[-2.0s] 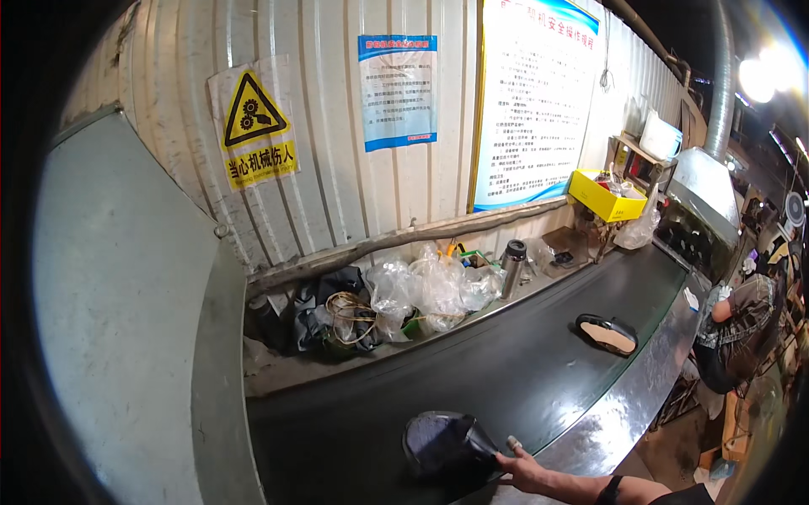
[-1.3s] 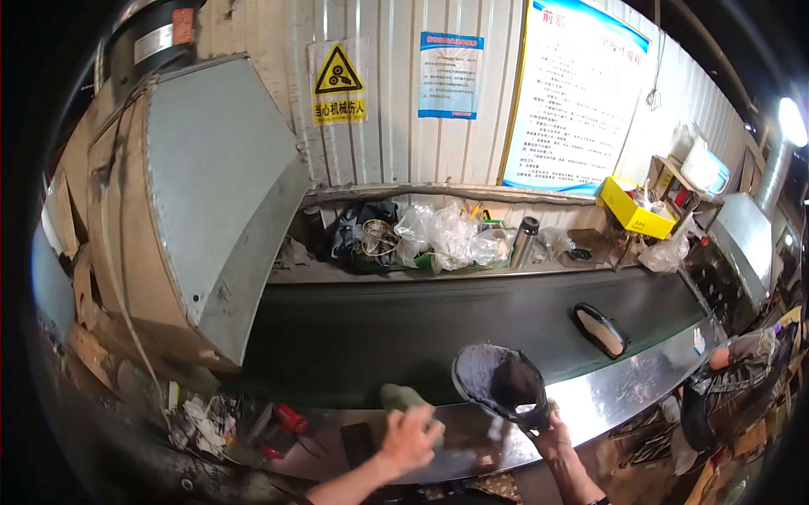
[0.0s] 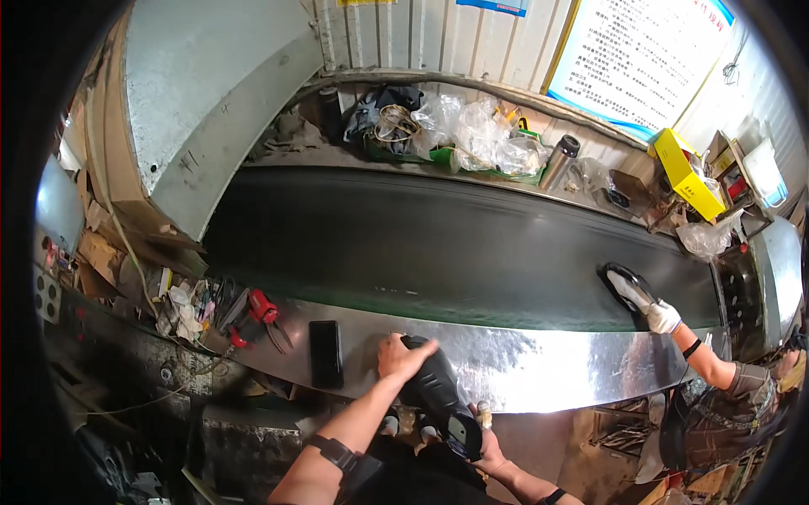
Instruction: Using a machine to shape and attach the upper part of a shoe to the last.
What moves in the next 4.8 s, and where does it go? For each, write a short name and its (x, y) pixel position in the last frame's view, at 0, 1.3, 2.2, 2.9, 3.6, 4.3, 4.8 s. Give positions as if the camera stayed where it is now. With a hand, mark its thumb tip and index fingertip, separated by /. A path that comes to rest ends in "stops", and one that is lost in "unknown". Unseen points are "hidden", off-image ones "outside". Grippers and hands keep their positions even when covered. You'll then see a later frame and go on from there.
black leather shoe upper: (436, 389) outside outside stops
green shoe last: (456, 429) outside outside outside outside outside outside
left hand: (425, 342)/(400, 336) outside outside outside outside outside outside
right hand: (453, 451)/(474, 407) outside (189, 501)/(191, 499) (192, 497)/(191, 494) (197, 501)/outside (216, 480)/(211, 463) (223, 478)/(228, 474)

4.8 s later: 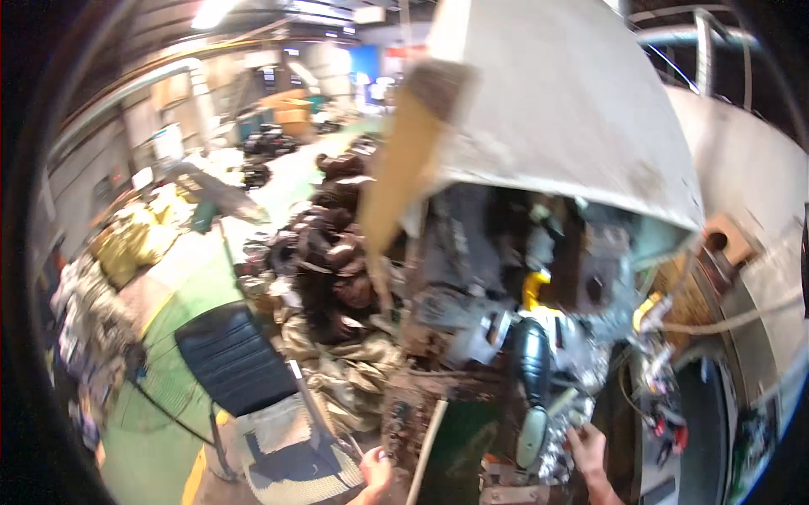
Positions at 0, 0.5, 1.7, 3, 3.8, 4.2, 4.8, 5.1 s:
black leather shoe upper: (532, 372) (540, 372) (522, 382) (525, 387) (545, 382) (549, 484) outside hidden
green shoe last: (532, 436) (543, 407) (517, 416) (513, 427) (530, 415) (589, 491) outside hidden
left hand: (382, 456)/(381, 447) (564, 422)/(535, 379) (535, 427)/(518, 393) (492, 434)/(497, 410) (490, 414)/(488, 400) (548, 462)/(543, 422) (630, 500)/(625, 503) outside
right hand: (570, 431)/(572, 435) (556, 430)/(566, 435) (555, 432)/(557, 429) (563, 428)/(565, 426) (511, 429)/(553, 399) outside outside unknown

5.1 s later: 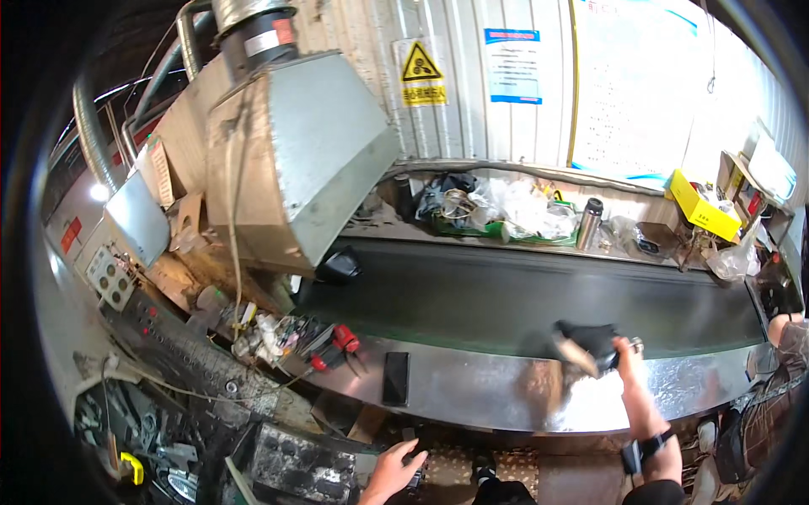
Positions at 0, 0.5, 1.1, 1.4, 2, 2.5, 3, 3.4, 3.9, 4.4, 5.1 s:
black leather shoe upper: (587, 347) (668, 304) stops
black leather shoe upper: (339, 265) (339, 265) (339, 265) (380, 282) (465, 315) (498, 329) (530, 365) (532, 389) (487, 397) (493, 427) (457, 439)
green shoe last: hidden hidden hidden hidden hidden (343, 283) (458, 350) (485, 373) (495, 418) (503, 460) (472, 484)
left hand: (427, 457)/(418, 442) (398, 436)/(391, 428) (351, 299)/(335, 291) (383, 281)/(383, 280) (352, 297)/(338, 286) (354, 307)/(346, 286) (468, 392)/(480, 376) (485, 376)/(490, 375) (478, 338)/(474, 343) (497, 384)/(472, 373) (408, 389)/(401, 393)
right hand: (617, 340)/(620, 338) (482, 396)/(479, 382) (528, 395)/(530, 387) (500, 339)/(504, 344) (471, 328)/(473, 350) (527, 349)/(558, 357) (573, 399)/(579, 394) (565, 416)/(579, 401) (472, 443)/(521, 409) (499, 461)/(507, 441) (465, 418)/(468, 409)

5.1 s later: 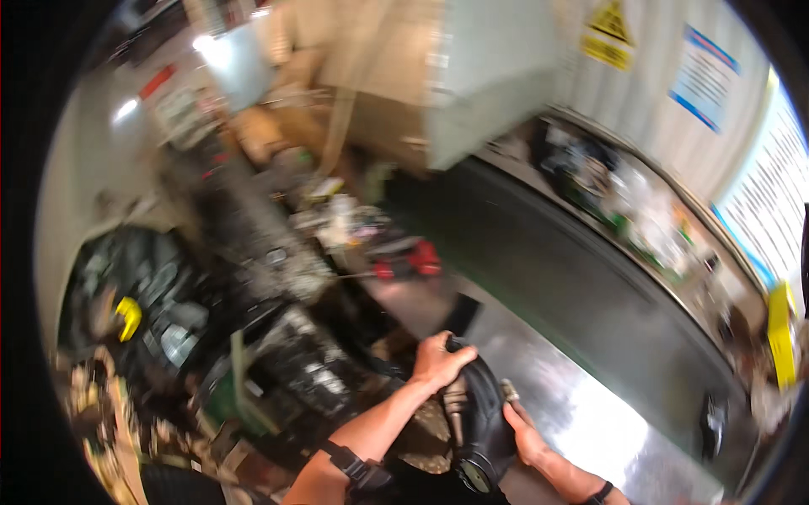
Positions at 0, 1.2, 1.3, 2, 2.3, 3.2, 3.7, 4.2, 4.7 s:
black leather shoe upper: (480, 414) (197, 357) (196, 356) (212, 368) (207, 365) (203, 360) (205, 363) stops
green shoe last: (474, 475) (230, 393) (228, 394) (246, 420) (240, 416) (240, 409) (241, 411) (240, 417) (235, 417)
left hand: (474, 349)/(462, 348) (190, 379)/(204, 376) (192, 378)/(204, 374) (204, 383)/(213, 382) (194, 380)/(207, 378) (196, 378)/(208, 382) (195, 379)/(207, 381) (192, 377)/(205, 372) (199, 392)/(211, 380)
right hand: (509, 406)/(512, 394) (224, 356)/(221, 359) (216, 357)/(217, 358) (223, 358)/(224, 352) (225, 358)/(224, 355) (225, 356)/(225, 352) (227, 357)/(228, 353) (226, 355)/(226, 353) (220, 361)/(215, 369)

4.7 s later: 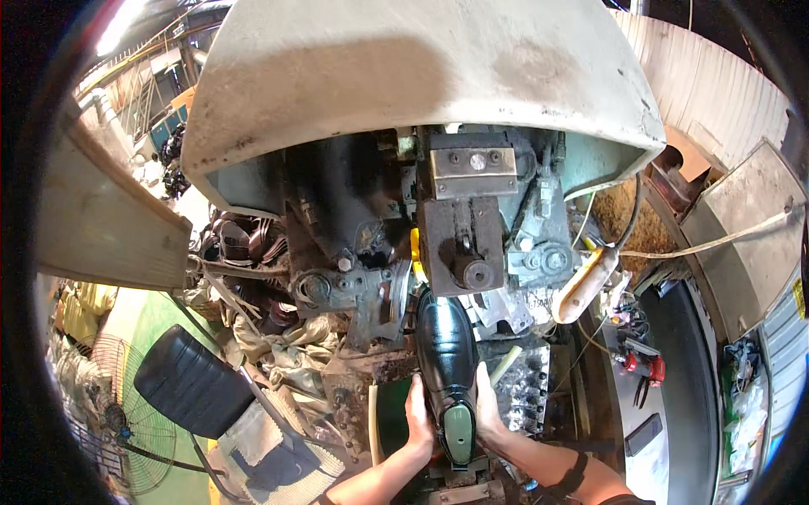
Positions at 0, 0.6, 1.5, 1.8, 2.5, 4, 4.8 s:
black leather shoe upper: (446, 356) (451, 348) (450, 360) (453, 364) (457, 374) (457, 374) (466, 362)
green shoe last: (458, 433) (463, 425) (456, 417) (455, 413) (457, 431) (457, 431) (484, 411)
left hand: (413, 377)/(438, 372) (419, 372)/(438, 370) (476, 421)/(427, 384) (469, 405)/(432, 376) (441, 400)/(438, 383) (437, 414)/(454, 390) (389, 391)/(385, 369)
right hand: (479, 365)/(452, 364) (489, 361)/(460, 358) (498, 416)/(506, 399) (498, 412)/(504, 398) (500, 407)/(503, 396) (514, 407)/(515, 399) (450, 435)/(499, 386)

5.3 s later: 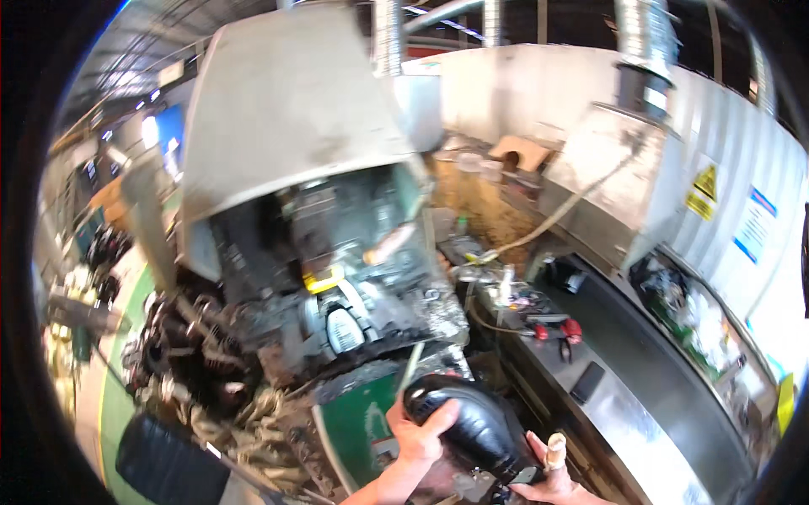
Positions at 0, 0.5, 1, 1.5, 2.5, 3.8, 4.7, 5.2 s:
black leather shoe upper: (471, 427) (631, 431) (716, 464) stops
green shoe last: (560, 436) (653, 447) hidden hidden hidden hidden hidden hidden
black leather shoe upper: (565, 275) (565, 275) (565, 275) (565, 275) (594, 368) (649, 446) (574, 464) (566, 461)
green shoe last: hidden hidden hidden hidden hidden (637, 404) (603, 476) (601, 476)
left hand: (454, 407)/(439, 379) (582, 420)/(579, 421) (518, 445)/(514, 436) (594, 333)/(592, 318) (563, 304)/(556, 294) (647, 393)/(646, 402) (623, 412)/(606, 406) (619, 408)/(608, 407)
right hand: (513, 485)/(550, 437) (650, 443)/(647, 440) unknown

